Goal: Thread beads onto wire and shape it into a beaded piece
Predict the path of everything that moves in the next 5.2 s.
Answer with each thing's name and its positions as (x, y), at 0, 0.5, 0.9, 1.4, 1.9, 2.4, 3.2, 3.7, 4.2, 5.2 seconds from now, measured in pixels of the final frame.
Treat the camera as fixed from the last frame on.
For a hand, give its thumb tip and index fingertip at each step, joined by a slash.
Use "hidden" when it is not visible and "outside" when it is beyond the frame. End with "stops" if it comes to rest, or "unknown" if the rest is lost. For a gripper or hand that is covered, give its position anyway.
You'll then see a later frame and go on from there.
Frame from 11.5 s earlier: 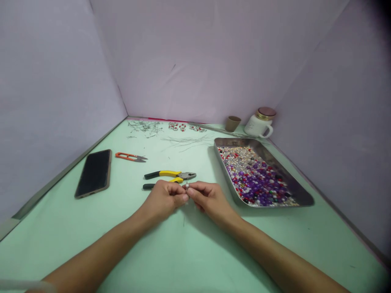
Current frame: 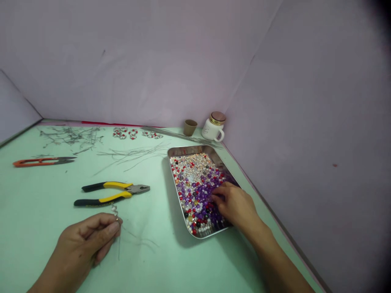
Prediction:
beaded wire piece: hidden (106, 222) (51, 227) (68, 248) (77, 247) (79, 249) (84, 239) (100, 265) outside (95, 275)
green bead: hidden (114, 281) (95, 266) (93, 278) (92, 282) (92, 285) (93, 279) (95, 283) (96, 279) (96, 270)
right hand: (215, 195)/(212, 195) outside/(111, 276) (87, 280)/(93, 260) outside/(93, 269) outside/(92, 273) outside/(87, 281) (84, 290)/(92, 271) (156, 231)/(150, 236) outside (93, 284)/(95, 274)

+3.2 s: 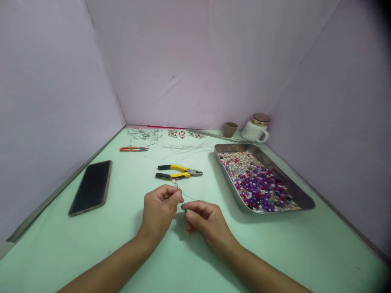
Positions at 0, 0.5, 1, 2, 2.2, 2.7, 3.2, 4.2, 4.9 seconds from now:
beaded wire piece: (178, 187) (187, 206) (182, 257) (187, 209) (187, 213) (186, 213) (184, 212) (184, 206) (178, 197)
left hand: (181, 192)/(180, 198) (186, 210)/(184, 214) (178, 255)/(181, 259) (188, 197)/(185, 204) (190, 200)/(186, 207) (190, 200)/(185, 207) (187, 197)/(180, 202) (188, 201)/(186, 204) (179, 188)/(176, 194)
right hand: (187, 211)/(182, 209) (230, 185)/(222, 191) (187, 257)/(187, 260) (191, 209)/(185, 210) (187, 215)/(185, 215) (187, 216)/(186, 215) (187, 217)/(184, 214) (184, 205)/(185, 207) (177, 199)/(180, 201)

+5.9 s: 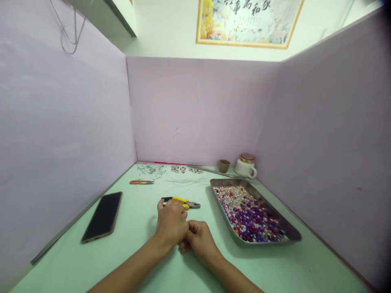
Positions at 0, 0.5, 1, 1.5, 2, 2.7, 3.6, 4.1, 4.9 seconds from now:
beaded wire piece: (183, 221) (188, 214) (195, 209) (198, 196) (193, 199) (190, 213) (185, 225) (179, 242) (180, 237)
green bead: hidden hidden hidden hidden hidden (190, 214) (185, 226) (178, 245) (180, 239)
yellow and black pliers: (183, 203) (183, 203) (173, 195) (162, 188) (160, 191) stops
left hand: (182, 213)/(185, 221) (173, 195)/(176, 191) (170, 198)/(168, 189) (160, 192)/(157, 184) (168, 206)/(177, 205) (175, 218)/(179, 216) (179, 216)/(178, 221) (178, 220)/(177, 226) (183, 217)/(185, 213)
right hand: (180, 231)/(182, 237) (187, 214)/(188, 218) (196, 208)/(195, 212) (196, 196)/(197, 199) (192, 197)/(192, 200) (190, 216)/(190, 215) (184, 229)/(184, 226) (179, 248)/(180, 249) (178, 243)/(180, 244)

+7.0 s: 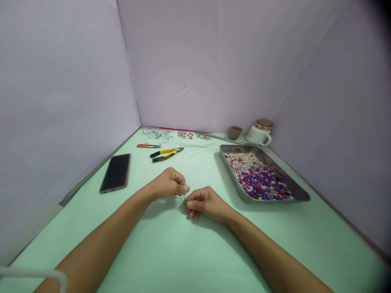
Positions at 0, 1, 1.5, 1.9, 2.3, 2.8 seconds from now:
beaded wire piece: (185, 201) (191, 187) (195, 182) (193, 188) (187, 199) (193, 184)
green bead: (185, 203) (191, 188) (194, 183) (194, 189) (187, 200) (193, 185)
left hand: (187, 190)/(182, 194) (187, 175)/(183, 184) (192, 174)/(188, 184) (192, 184)/(185, 189) (197, 186)/(188, 195) (183, 167)/(182, 169)
right hand: (185, 205)/(186, 207) (191, 189)/(192, 192) (195, 183)/(195, 186) (194, 188)/(193, 192) (188, 200)/(187, 205) (193, 187)/(192, 189)

